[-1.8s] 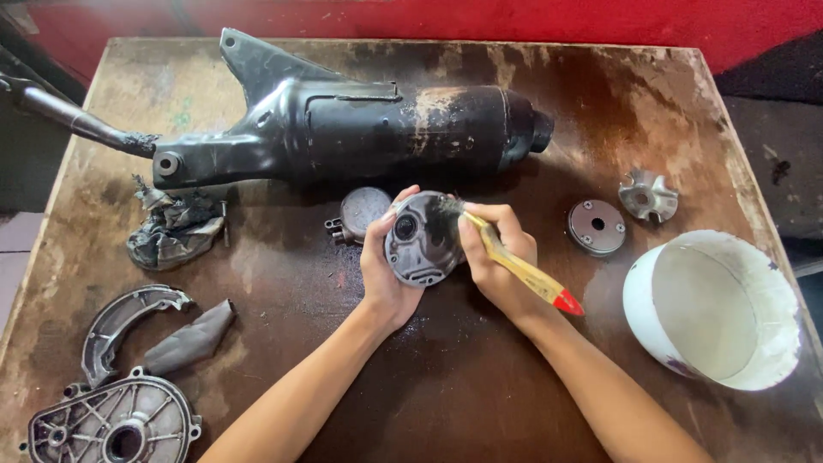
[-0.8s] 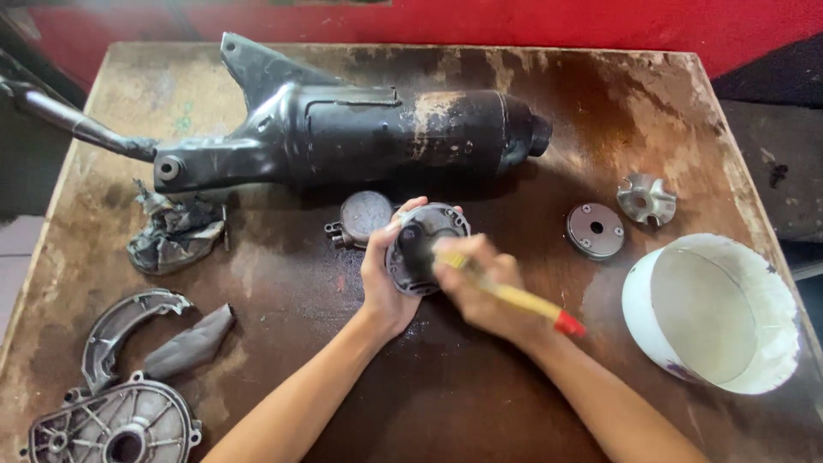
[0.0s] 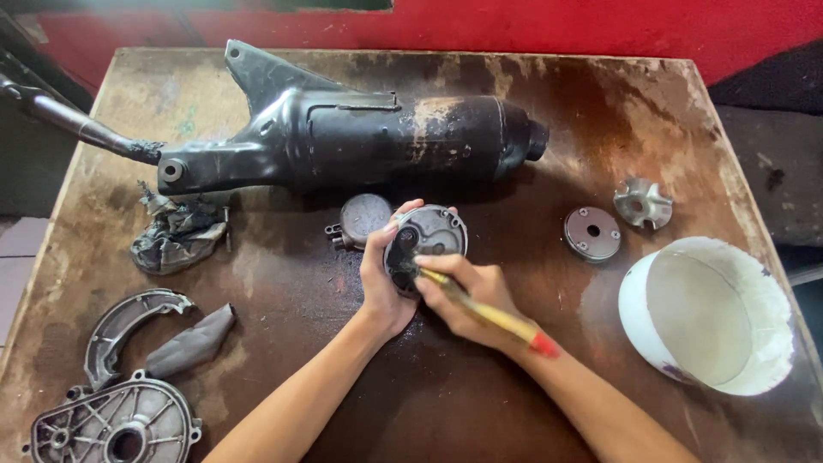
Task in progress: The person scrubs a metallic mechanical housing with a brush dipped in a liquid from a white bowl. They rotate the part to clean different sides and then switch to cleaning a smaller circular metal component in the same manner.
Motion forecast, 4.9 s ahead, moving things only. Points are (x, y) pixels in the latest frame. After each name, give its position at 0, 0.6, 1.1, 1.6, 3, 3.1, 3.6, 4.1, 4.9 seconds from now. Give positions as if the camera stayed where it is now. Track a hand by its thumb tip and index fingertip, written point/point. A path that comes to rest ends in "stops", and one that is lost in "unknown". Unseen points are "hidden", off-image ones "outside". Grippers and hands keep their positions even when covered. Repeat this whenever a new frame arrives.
yellow brush with red tip: (478, 307) (479, 301) (479, 301) (486, 289) (500, 280) (513, 260) (504, 262) (507, 275) (511, 263)
right hand: (422, 285)/(423, 261) (423, 282)/(423, 260) (426, 286)/(425, 259) (437, 263)/(435, 252) (453, 268)/(449, 266) (472, 236)/(466, 240) (461, 246)/(453, 243) (459, 265)/(453, 262) (467, 245)/(459, 249)

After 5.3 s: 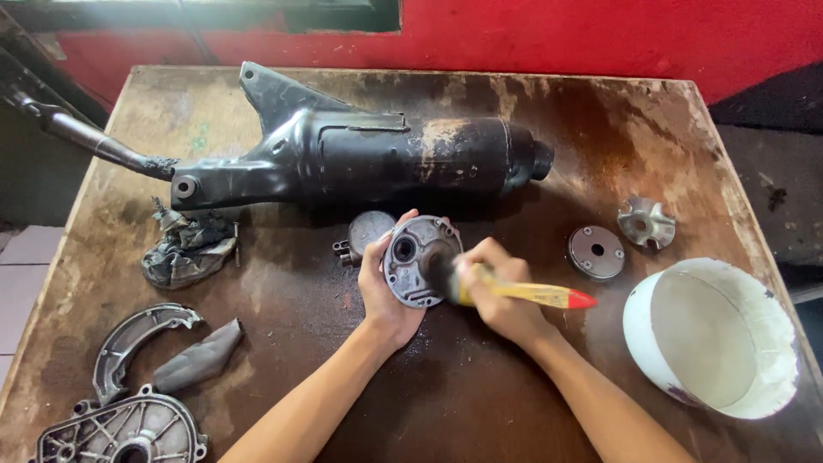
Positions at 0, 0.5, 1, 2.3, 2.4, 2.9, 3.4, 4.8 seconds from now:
yellow brush with red tip: (505, 287) (507, 284) (519, 270) (490, 292) (483, 332) (487, 311) (492, 288) (499, 309)
left hand: (385, 233)/(418, 209) (384, 232)/(420, 209) (382, 232)/(416, 206) (396, 231)/(428, 210) (392, 231)/(425, 210) (396, 228)/(427, 209) (403, 227)/(431, 206) (385, 227)/(418, 207)
right hand: (464, 265)/(465, 270) (467, 261)/(475, 258) (479, 242)/(483, 244) (446, 260)/(452, 248) (425, 317)/(427, 298) (431, 290)/(439, 267) (451, 267)/(449, 253) (447, 292)/(449, 279)

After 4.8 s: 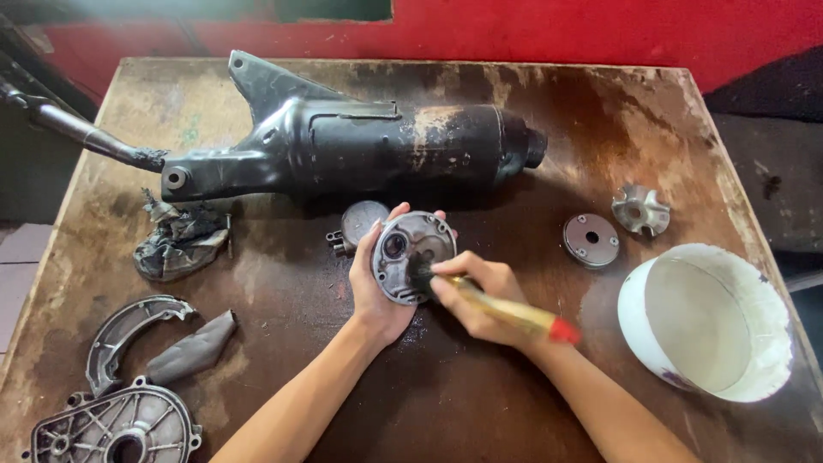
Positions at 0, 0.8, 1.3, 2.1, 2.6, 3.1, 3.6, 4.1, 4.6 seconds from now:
yellow brush with red tip: (490, 302) (482, 309) (485, 295) (483, 301) (484, 294) (493, 286) (488, 284) (476, 301) (496, 279)
right hand: (438, 286)/(439, 272) (430, 286)/(433, 270) (434, 279)/(436, 264) (431, 282)/(433, 265) (435, 273)/(435, 261) (447, 264)/(445, 255) (442, 262)/(442, 248) (428, 275)/(431, 257) (454, 248)/(457, 235)

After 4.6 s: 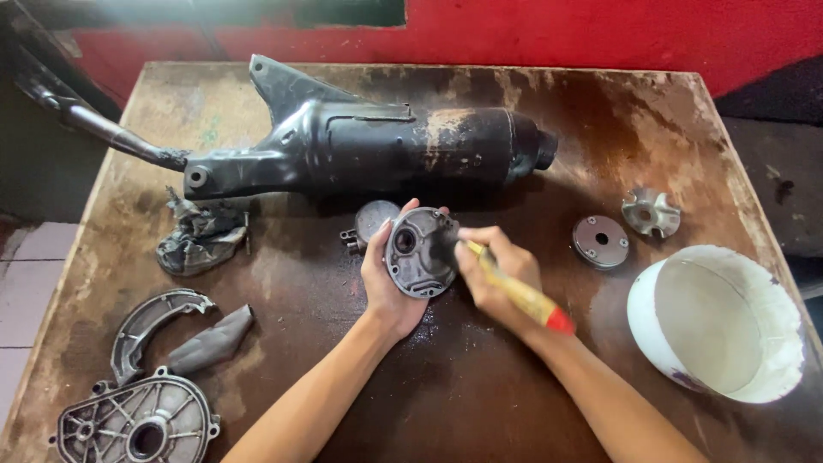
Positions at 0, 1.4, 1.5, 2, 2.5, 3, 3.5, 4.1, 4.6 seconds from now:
yellow brush with red tip: (503, 279) (502, 284) (514, 270) (514, 271) (503, 282) (495, 288) (487, 307) (499, 279) (629, 275)
left hand: (384, 223)/(418, 200) (385, 223)/(423, 199) (384, 223)/(420, 198) (381, 222)/(418, 198) (381, 225)/(421, 203) (380, 221)/(420, 200) (385, 221)/(422, 199) (396, 221)/(434, 202) (404, 217)/(446, 206)
right hand: (461, 247)/(465, 235) (457, 265)/(452, 262) (475, 241)/(473, 238) (470, 242)/(469, 236) (455, 265)/(454, 253) (446, 273)/(445, 259) (432, 288)/(444, 270) (443, 259)/(454, 242) (565, 250)/(571, 243)

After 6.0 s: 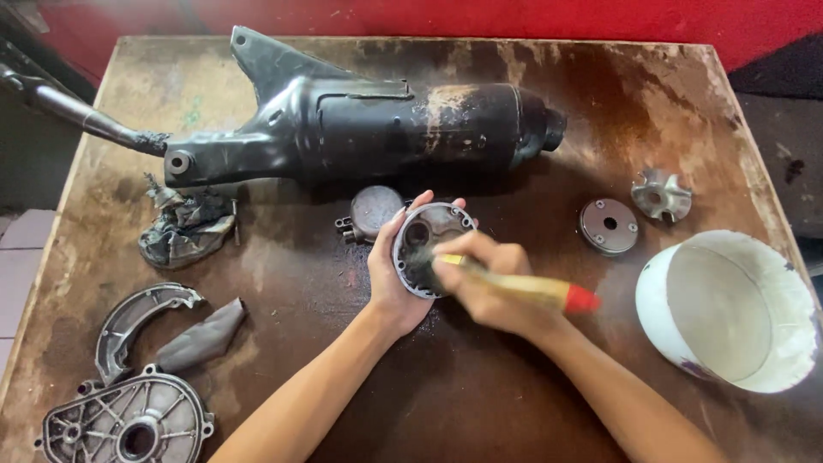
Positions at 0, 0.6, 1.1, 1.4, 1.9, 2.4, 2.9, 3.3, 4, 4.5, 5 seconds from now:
round gray metal housing cover: (433, 250) (436, 246) (424, 242) (421, 237) (421, 236) (424, 240) (424, 243) (428, 246) (428, 242) (431, 242) (436, 246)
yellow brush with red tip: (498, 282) (514, 252) (522, 266) (519, 268) (521, 267) (518, 271) (515, 272) (497, 310) (515, 265) (522, 258) (516, 263)
left hand: (397, 212)/(433, 192) (403, 208)/(434, 184) (382, 210)/(419, 180) (381, 208)/(415, 179) (379, 208)/(415, 180) (383, 214)/(417, 185) (382, 212)/(421, 186) (390, 212)/(425, 191) (388, 209)/(422, 186) (392, 208)/(427, 186) (401, 210)/(436, 190)
right hand: (448, 254)/(451, 245) (445, 236)/(446, 219) (461, 246)/(459, 233) (469, 245)/(465, 236) (472, 240)/(469, 233) (461, 244)/(460, 233) (454, 252)/(451, 236) (443, 268)/(442, 249) (462, 236)/(460, 217) (461, 237)/(458, 218) (453, 239)/(447, 217)

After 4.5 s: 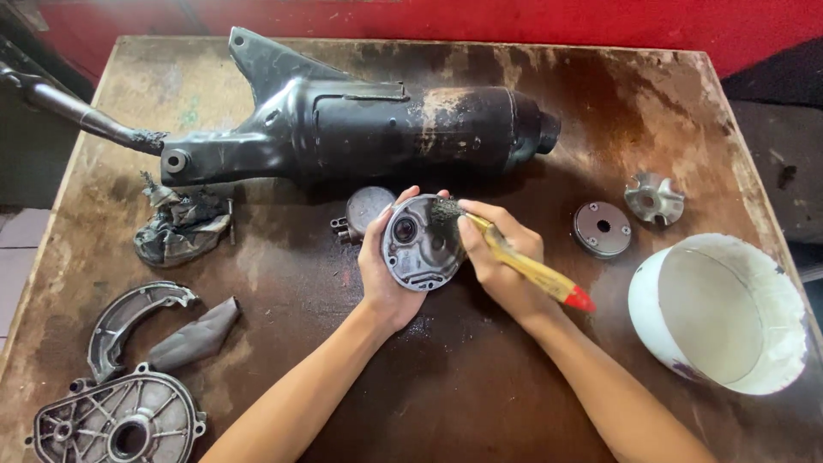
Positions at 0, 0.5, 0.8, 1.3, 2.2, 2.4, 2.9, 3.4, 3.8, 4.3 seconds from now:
yellow brush with red tip: (512, 258) (506, 263) (503, 263) (512, 261) (495, 288) (502, 276) (503, 271) (504, 267) (495, 277) (494, 281)
right hand: (453, 237)/(449, 218) (444, 239)/(439, 218) (442, 242)/(437, 221) (453, 239)/(445, 224) (452, 255)/(451, 245) (454, 250)/(451, 243) (457, 246)/(454, 240) (452, 244)/(448, 235) (449, 252)/(446, 241) (453, 249)/(464, 244)

